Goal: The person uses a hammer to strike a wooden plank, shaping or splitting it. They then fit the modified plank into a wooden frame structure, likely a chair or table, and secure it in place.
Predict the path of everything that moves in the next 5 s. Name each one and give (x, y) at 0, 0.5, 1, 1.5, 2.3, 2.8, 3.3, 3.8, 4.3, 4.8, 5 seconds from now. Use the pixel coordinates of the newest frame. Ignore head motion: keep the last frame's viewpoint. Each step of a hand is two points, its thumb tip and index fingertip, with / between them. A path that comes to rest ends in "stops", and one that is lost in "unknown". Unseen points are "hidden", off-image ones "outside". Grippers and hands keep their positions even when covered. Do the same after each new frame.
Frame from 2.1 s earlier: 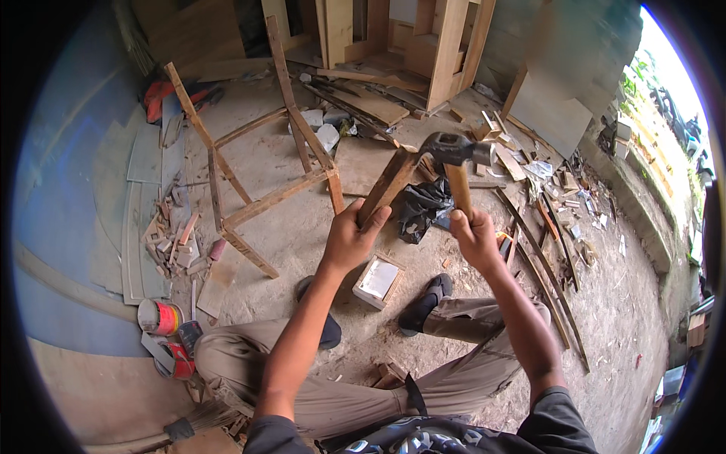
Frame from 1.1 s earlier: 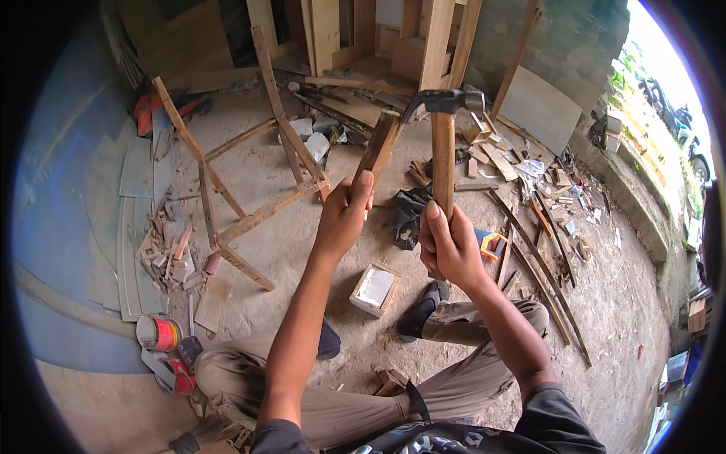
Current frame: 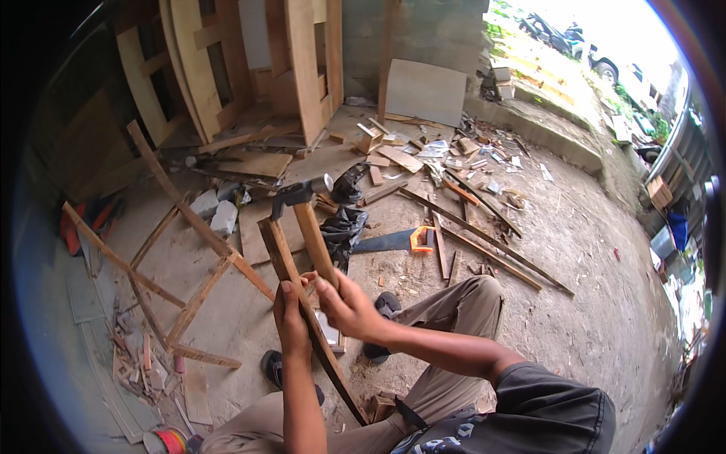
claw hammer with wooden handle: (312, 233) (296, 219) (282, 226) (284, 250) (293, 232) (298, 228) (331, 215) (328, 257) (367, 283) (385, 280) (377, 290)
long narrow wooden plank: (304, 306) (298, 312) (289, 326) (298, 326) (290, 324) (287, 315) (296, 320) (295, 330) (295, 291) (283, 340) (291, 352)
left hand: (284, 283)/(307, 283) (264, 281)/(289, 281) (244, 282)/(277, 290) (257, 288)/(286, 289) (257, 278)/(287, 288) (262, 275)/(285, 279) (263, 273)/(294, 292) (262, 294)/(299, 309) (283, 267)/(304, 292) (319, 303)/(304, 316) (306, 336)/(298, 349)
right hand: (320, 283)/(311, 282) (319, 263)/(316, 278) (309, 272)/(322, 270) (300, 302)/(303, 294) (314, 275)/(323, 281) (319, 264)/(317, 277) (341, 257)/(337, 262) (347, 293)/(352, 295) (370, 311)/(377, 314) (383, 303)/(388, 308) (376, 313)/(386, 314)

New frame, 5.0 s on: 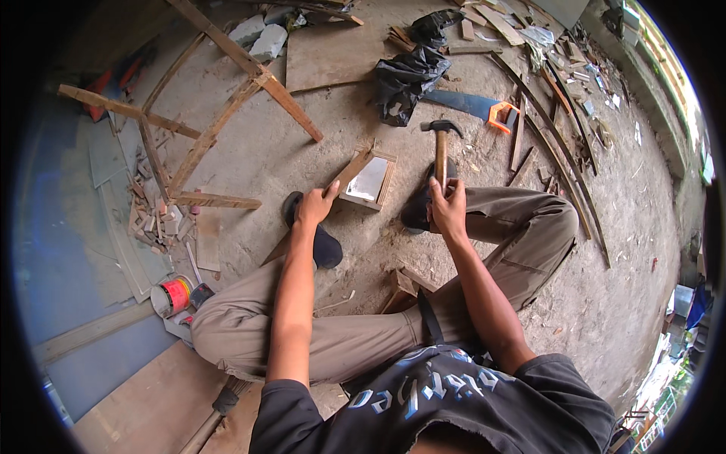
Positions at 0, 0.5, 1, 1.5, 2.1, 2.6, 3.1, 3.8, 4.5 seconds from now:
claw hammer with wooden handle: (441, 153) (419, 148) (420, 145) (387, 181) (408, 172) (408, 149) (421, 132) (401, 146) (394, 143)
long narrow wooden plank: (319, 200) (327, 211) stops
left hand: (341, 184)/(328, 196) (348, 194)/(331, 211) stops
right hand: (432, 180)/(442, 185) (417, 176)/(423, 171) (413, 184)/(416, 174) (397, 201)/(402, 190) (410, 189)/(409, 194) (412, 170)/(413, 171) (418, 162)/(418, 161) (409, 175)/(410, 170) (404, 169)/(405, 164)

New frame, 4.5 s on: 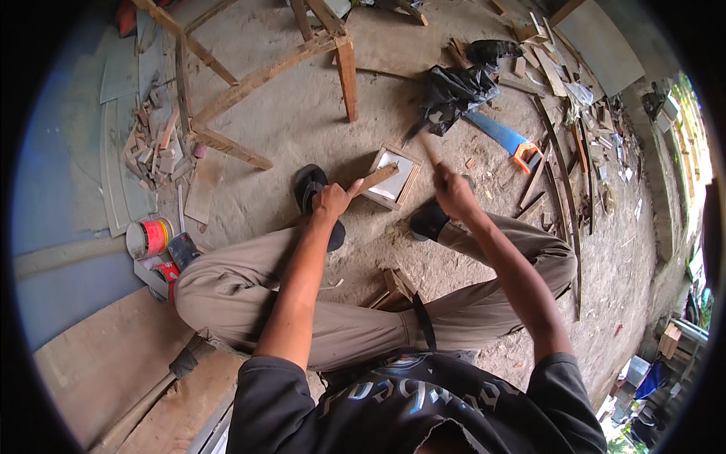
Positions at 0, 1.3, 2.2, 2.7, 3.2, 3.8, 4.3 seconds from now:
claw hammer with wooden handle: (430, 149) (431, 176) (425, 165) (441, 158) (468, 145) (478, 126) (534, 121)
long narrow wooden plank: (339, 196) (334, 199) (342, 144) (354, 135) (360, 139) (337, 132) (363, 82)
left hand: (361, 183)/(335, 199) (361, 191)/(336, 199) (349, 129)/(347, 148) (360, 126)/(355, 141) (374, 130)/(364, 143) (366, 118)/(349, 136) (415, 46)/(389, 78)
right hand: (433, 176)/(433, 172) (428, 197)/(438, 204) (462, 187)/(445, 169) (485, 181)/(464, 159) (527, 163)/(499, 139) (570, 119)/(544, 109) unknown

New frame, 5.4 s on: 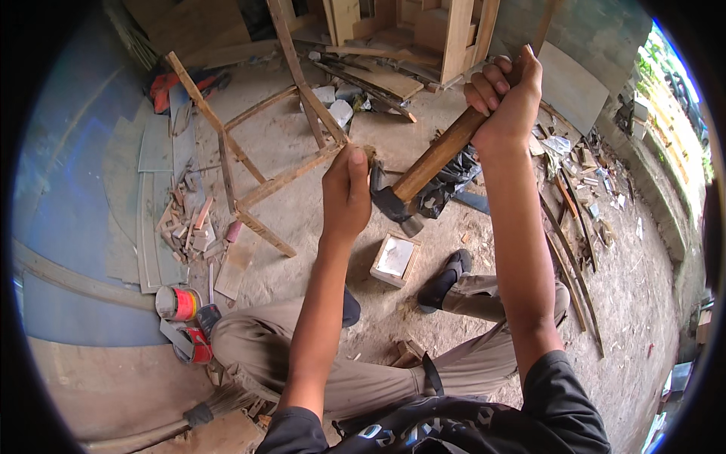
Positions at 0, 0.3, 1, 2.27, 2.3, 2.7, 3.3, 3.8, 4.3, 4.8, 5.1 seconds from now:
claw hammer with wooden handle: (440, 153) (450, 157) (464, 159) (452, 210) (455, 214) (446, 235) (439, 263) (414, 244) (417, 252) (407, 256) (413, 246)
long narrow wooden plank: (358, 170) (370, 182) (397, 210) (365, 190) (367, 192) (365, 191) (337, 278) (344, 282) stops
left hand: (357, 151)/(365, 175) (374, 168)/(381, 176) (400, 195)/(411, 204) (375, 188)/(368, 191) (374, 194)/(367, 198) (370, 196)/(362, 216) (347, 286)/(335, 282) (350, 287)/(340, 284) stops
right hand: (527, 48)/(504, 65) (508, 31)/(495, 55) (436, 16)/(445, 43) (449, 179)/(460, 190) (451, 186)/(462, 196) (460, 229)/(459, 237) (430, 279)/(434, 282) (424, 265)/(431, 261) (424, 268)/(432, 272) (419, 274)/(428, 278) (418, 266)/(424, 259)

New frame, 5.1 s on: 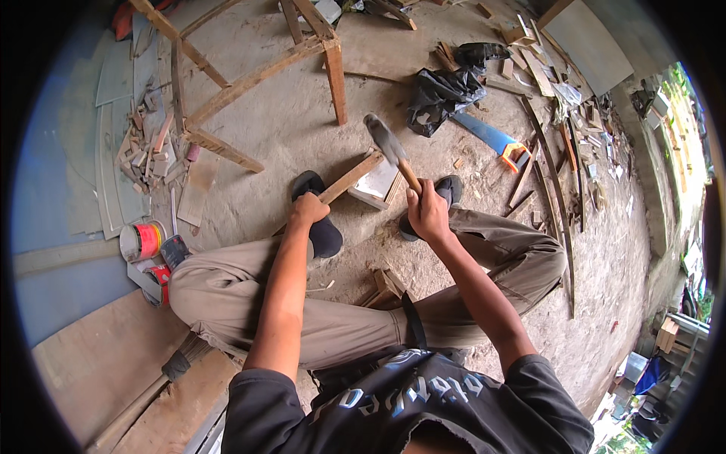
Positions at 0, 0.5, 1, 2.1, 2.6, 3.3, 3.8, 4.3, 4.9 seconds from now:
claw hammer with wooden handle: (404, 167) (410, 164) (427, 145) (434, 133) (410, 85) (450, 132) (459, 242) (505, 186) (516, 118)
long narrow wooden plank: (318, 204) (319, 200) (320, 201) (319, 155) (314, 113) (306, 115) (347, 171) (361, 143) (401, 124)
left hand: (321, 208)/(315, 203) (322, 206)/(316, 201) (322, 207)/(316, 202) (335, 161)/(327, 168) (280, 98)/(317, 142) (290, 96)/(302, 148) (351, 160)/(339, 197) (341, 155)/(337, 177) (387, 139)/(363, 158)
right hand: (409, 192)/(416, 183) (418, 193)/(427, 195) (427, 174)/(427, 185) (431, 167)/(419, 175) (393, 160)/(404, 137) (507, 147)/(454, 157) (511, 284)/(468, 265) (553, 233)/(517, 228) (495, 143)/(493, 148)

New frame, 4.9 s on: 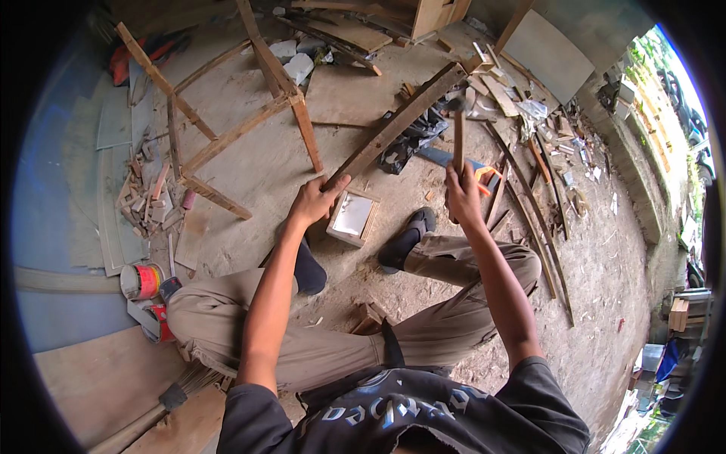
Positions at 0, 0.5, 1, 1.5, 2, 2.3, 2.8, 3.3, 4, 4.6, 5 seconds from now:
claw hammer with wooden handle: (458, 141) (441, 193) (427, 189) (422, 190) (424, 191) (409, 192) (430, 188) hidden hidden hidden hidden
long narrow wooden plank: (356, 166) (321, 187) (314, 181) (321, 174) (327, 189) (323, 188) (318, 180) (372, 137) (346, 49) (275, 53) (266, 59)
left hand: (343, 181)/(328, 201) (324, 194)/(312, 195) (312, 197)/(305, 194) (314, 193)/(308, 190) (318, 200)/(309, 208) (316, 201)/(307, 207) (315, 192)/(305, 186) (343, 184)/(336, 165) (168, 141)/(157, 146) (182, 146)/(164, 146) (183, 144)/(166, 139)
right hand: (442, 168)/(442, 173) (440, 205)/(450, 214) (433, 209)/(440, 206) (422, 208)/(431, 218) (420, 211)/(429, 215) (415, 213)/(422, 217) (417, 197)/(434, 191) (374, 114)/(386, 94) (287, 57)/(281, 31) (233, 80)/(225, 70) (228, 88)/(220, 81)

